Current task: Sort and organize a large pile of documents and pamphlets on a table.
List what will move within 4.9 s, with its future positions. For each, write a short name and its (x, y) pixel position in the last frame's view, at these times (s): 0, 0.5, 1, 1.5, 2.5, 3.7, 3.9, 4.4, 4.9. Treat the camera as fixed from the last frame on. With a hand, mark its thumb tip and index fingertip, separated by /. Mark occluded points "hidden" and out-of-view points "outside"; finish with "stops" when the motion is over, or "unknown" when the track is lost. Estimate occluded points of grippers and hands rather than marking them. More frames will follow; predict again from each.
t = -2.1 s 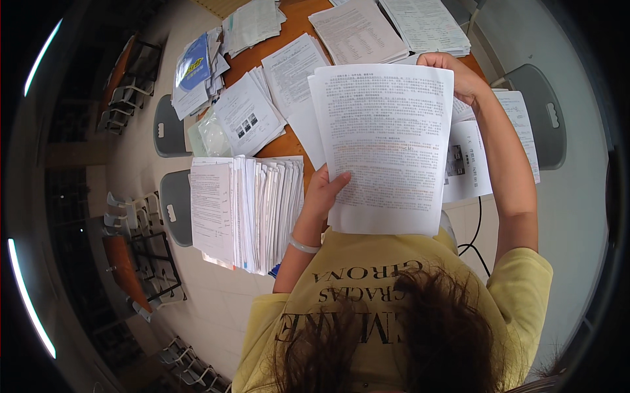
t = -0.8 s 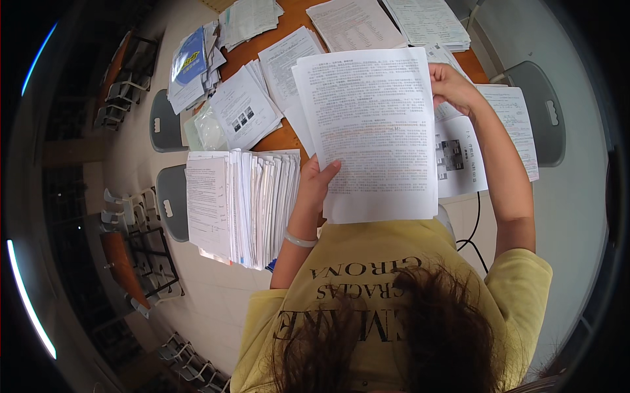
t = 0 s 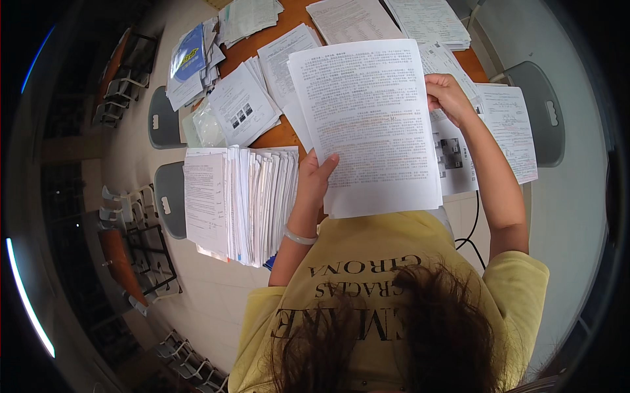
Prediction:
printed text sheets with orange highlights: (368, 128) (369, 129) (370, 129) (385, 124) (366, 122) (380, 129) (387, 125) (416, 96) (417, 91)
right hand: (418, 84)/(412, 88) (417, 78)/(412, 77) (410, 85)/(408, 81) (427, 80)/(421, 71) (487, 77)/(449, 85) (427, 87)/(425, 87) (425, 89)/(424, 86) (450, 99)/(450, 94) (453, 99)/(460, 98)

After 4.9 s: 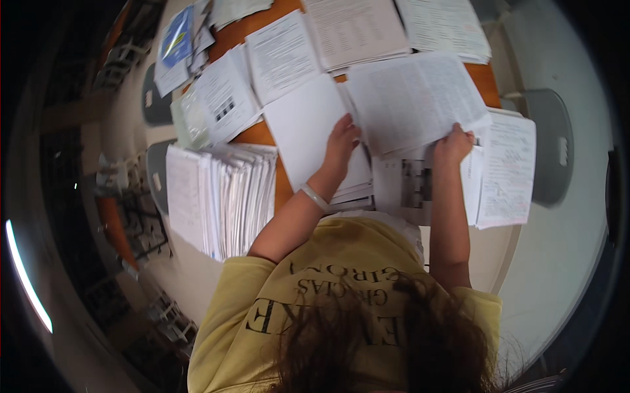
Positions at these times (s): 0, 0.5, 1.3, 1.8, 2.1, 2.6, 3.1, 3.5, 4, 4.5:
white sheet with black animal picture: (311, 133) (311, 133) (305, 139) (303, 139) (307, 143) (302, 146) (290, 151) stops
left hand: (354, 128)/(348, 116) (305, 177)/(296, 162) (321, 174)/(315, 161) (303, 159)/(314, 156) (293, 161)/(304, 159) (284, 166)/(292, 160) (272, 178)/(274, 169) stops
right hand: (453, 122)/(463, 122) (353, 141)/(350, 123) (331, 149)/(338, 137) (321, 157)/(323, 156) (348, 144)/(345, 146) (362, 141)/(357, 141) (362, 143)/(358, 145) (360, 144)/(358, 143) (357, 150)/(362, 129) (356, 151)/(360, 130)

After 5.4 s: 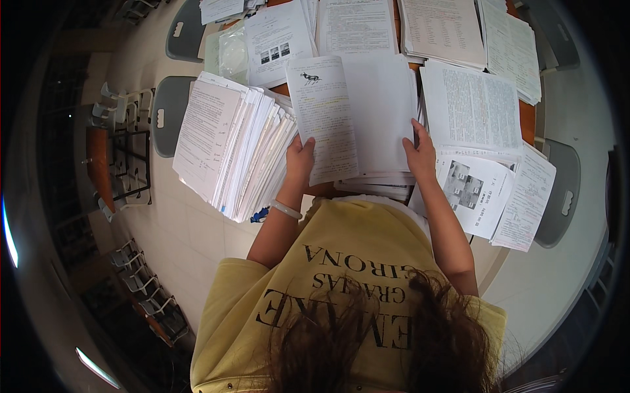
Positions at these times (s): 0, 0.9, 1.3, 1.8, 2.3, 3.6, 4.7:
white sheet with black animal picture: (341, 117) (337, 116) (329, 118) (328, 117) (331, 118) (350, 118) (477, 112)
left hand: (312, 139)/(315, 130) (308, 138)/(312, 131) (298, 140)/(302, 133) (297, 141)/(300, 134) (302, 142)/(301, 131) (346, 144)/(343, 129) (371, 148)/(371, 129)
right hand: (405, 139)/(414, 120) (406, 140)/(414, 121) (406, 139)/(415, 121) (404, 142)/(409, 130) (400, 143)/(403, 130) (380, 158)/(384, 135) (493, 144)/(494, 143)

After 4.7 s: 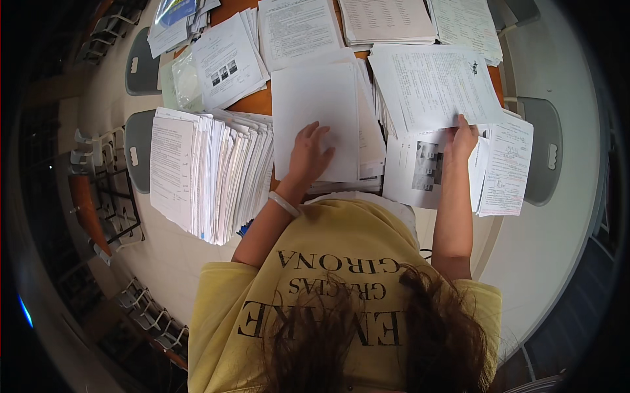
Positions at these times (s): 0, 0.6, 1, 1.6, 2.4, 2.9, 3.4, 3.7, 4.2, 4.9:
white sheet with gray highlighted text: (315, 120) (314, 122) (307, 122) (291, 126) (301, 130) (321, 126) (443, 96) (437, 96) (432, 97) (432, 97)
left hand: (331, 148)/(327, 129) (348, 162)/(344, 132) (349, 152)/(336, 125) (304, 127)/(304, 118) (273, 127)/(284, 114) (291, 122)/(301, 111) (285, 124)/(294, 115) (294, 129)/(301, 121) (328, 158)/(324, 142) (328, 152)/(321, 136)
right hand: (459, 115)/(460, 114) (356, 89)/(358, 77) (345, 97)/(348, 94) (319, 126)/(316, 120) (372, 120)/(371, 124) (386, 125)/(383, 121) (450, 126)/(449, 126) (457, 125)/(459, 127) (351, 117)/(357, 105) (343, 113)/(350, 102)

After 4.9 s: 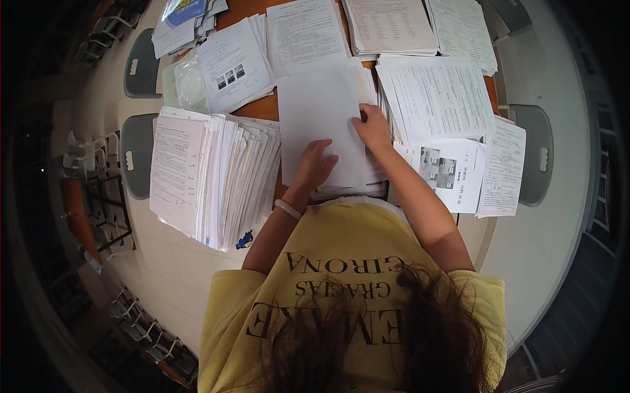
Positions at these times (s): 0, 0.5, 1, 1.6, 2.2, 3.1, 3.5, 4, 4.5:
handwritten grid sheets: (320, 126) (293, 126) (323, 124) (335, 118) (337, 115) (335, 112) (336, 113) (362, 116) (439, 100)
left hand: (336, 157)/(329, 142) (294, 146)/(297, 131) (280, 146)/(286, 129) (279, 133)/(290, 124) (279, 131)/(292, 123) (276, 131)/(287, 122) (277, 131)/(291, 124) (311, 126)/(310, 108) (324, 136)/(328, 129)
right hand: (351, 119)/(357, 110) (346, 122)/(346, 111) (367, 114)/(360, 111) (389, 112)/(377, 111) (398, 108)/(383, 103) (403, 107)/(389, 102) (403, 108)/(389, 102) (404, 120)/(401, 108) (459, 124)/(462, 123)

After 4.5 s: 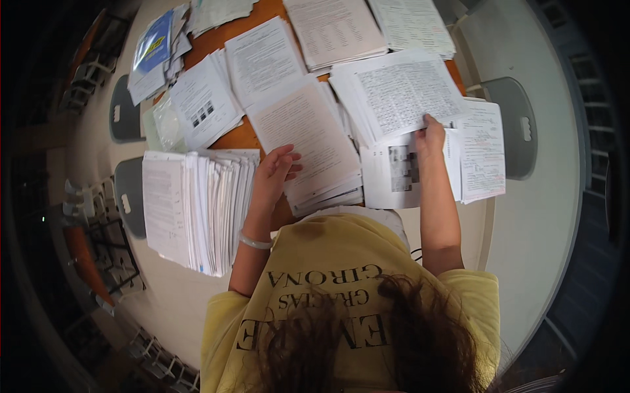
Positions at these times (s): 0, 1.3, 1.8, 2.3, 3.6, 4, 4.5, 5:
beige printed sheet: (304, 140) (304, 140) (312, 138) (300, 127) (287, 144) (292, 144) (306, 136) (318, 129)
left hand: (288, 156)/(292, 148) (290, 182)/(280, 169) (278, 173)/(279, 169) (288, 168)/(290, 158) (266, 152)/(251, 126) (270, 150)/(258, 126) unknown
right hand: (425, 115)/(429, 114) (331, 150)/(338, 129) (328, 151)/(335, 131) (298, 160)/(309, 136) (343, 135)/(340, 124) (348, 136)/(342, 128) unknown

